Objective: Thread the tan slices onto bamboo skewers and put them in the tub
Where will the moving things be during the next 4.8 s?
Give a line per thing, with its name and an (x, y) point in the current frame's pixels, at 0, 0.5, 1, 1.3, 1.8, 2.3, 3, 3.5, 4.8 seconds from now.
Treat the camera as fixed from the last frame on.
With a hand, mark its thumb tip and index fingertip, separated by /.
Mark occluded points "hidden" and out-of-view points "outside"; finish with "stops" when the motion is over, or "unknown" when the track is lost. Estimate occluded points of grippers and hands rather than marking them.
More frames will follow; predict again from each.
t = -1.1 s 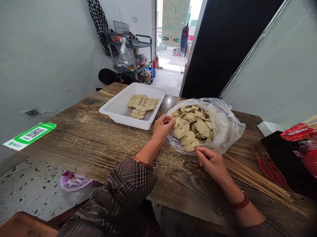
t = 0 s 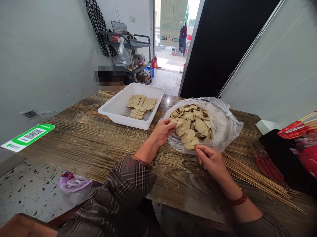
bamboo skewer with tan slices: (188, 137) (187, 136) (185, 137) (185, 136) (183, 135) (187, 132) stops
left hand: (179, 125)/(174, 124) (179, 123)/(175, 121) (175, 118)/(180, 118) (180, 122)/(180, 119) (181, 122)/(182, 119) (178, 119)/(183, 121) (185, 129)/(184, 128) (189, 131)/(186, 125) (190, 129)/(189, 128)
right hand: (196, 149)/(192, 151) (197, 148)/(193, 150) (195, 150)/(191, 151) (195, 150)/(190, 150) (194, 151)/(190, 150) (197, 149)/(192, 148) (198, 149)/(193, 147) stops

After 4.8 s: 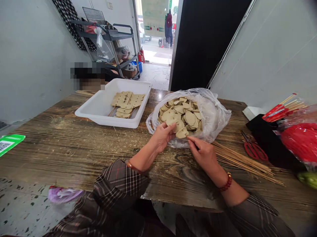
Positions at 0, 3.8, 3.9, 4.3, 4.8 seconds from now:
bamboo skewer with tan slices: (178, 126) (113, 113) (116, 110) stops
right hand: (189, 142)/(185, 139) (117, 107)/(110, 108) (123, 101)/(119, 102) (218, 113)/(215, 113) (223, 147)/(220, 143)

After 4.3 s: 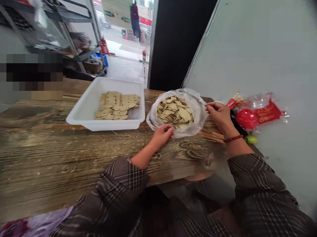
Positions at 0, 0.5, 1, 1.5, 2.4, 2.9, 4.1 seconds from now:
bamboo skewer: hidden hidden hidden hidden (213, 136) (191, 132) (195, 126)
left hand: (175, 129)/(175, 130) (173, 123)/(171, 123) (174, 126)/(171, 126) (174, 124)/(171, 125) (176, 128)/(173, 126) (185, 145)/(187, 138) (175, 118)/(171, 119)
right hand: (207, 107)/(204, 107) (209, 131)/(206, 129) (210, 134)/(206, 133) (215, 133)/(212, 132) (205, 132)/(203, 132) (188, 119)/(187, 120) (196, 115)/(193, 115)

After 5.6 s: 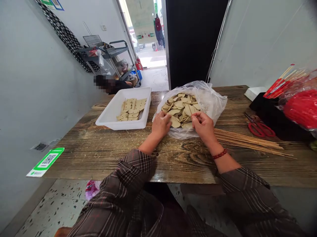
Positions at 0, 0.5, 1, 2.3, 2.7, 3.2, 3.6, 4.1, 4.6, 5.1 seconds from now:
bamboo skewer: (194, 120) (187, 121) (187, 122) (177, 128) stops
left hand: (170, 122)/(171, 118) (171, 122)/(173, 120) (172, 121)/(172, 122) (165, 116)/(164, 115) (164, 116)/(163, 115) (167, 117)/(166, 116) (169, 118)/(167, 117) (166, 117)/(165, 117) (166, 118)/(165, 118) (168, 118)/(167, 119)
right hand: (191, 117)/(191, 118) (185, 122)/(185, 123) (185, 123)/(185, 123) (178, 133)/(174, 128) (178, 132)/(174, 128) (179, 132)/(174, 128) (179, 131)/(175, 127) (179, 131)/(176, 130) stops

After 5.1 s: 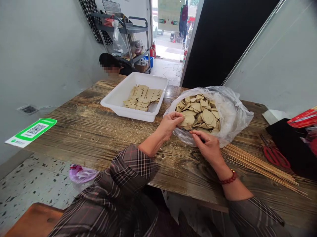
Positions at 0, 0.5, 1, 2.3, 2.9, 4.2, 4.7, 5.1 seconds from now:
bamboo skewer: (190, 130) (191, 130) (194, 129) (207, 124) (204, 125) (192, 132) stops
tan slice: (187, 125) (188, 125) (189, 125) (202, 119) (199, 120) (187, 130) stops
tan slice: (187, 118) (188, 119) (195, 122) (212, 117) (209, 118) (193, 126) stops
tan slice: hidden hidden hidden (185, 122) (186, 123) (179, 109) (179, 109) (177, 112)
left hand: (187, 118)/(183, 118) (187, 118)/(183, 118) (192, 120)/(190, 119) (180, 118)/(182, 116) (181, 120)/(181, 120) (178, 112)/(178, 108) (178, 111)/(178, 109) (180, 113)/(181, 112)
right hand: (193, 135)/(189, 133) (194, 135)/(189, 133) (195, 132)/(191, 131) (210, 126)/(205, 124) (206, 127)/(201, 126) (195, 136)/(190, 134) stops

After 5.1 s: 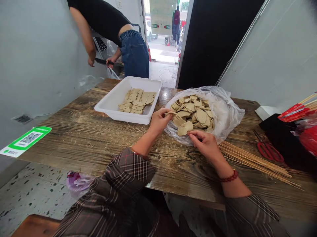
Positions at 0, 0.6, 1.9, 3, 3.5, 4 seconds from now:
tan slice: (171, 113) (174, 115) (178, 115) (178, 115) (181, 117) (180, 117)
left hand: (175, 114)/(175, 114) (174, 117)/(173, 115) (175, 114)/(174, 114) (177, 114)/(175, 118) (181, 118)/(178, 122) (184, 120)/(183, 119)

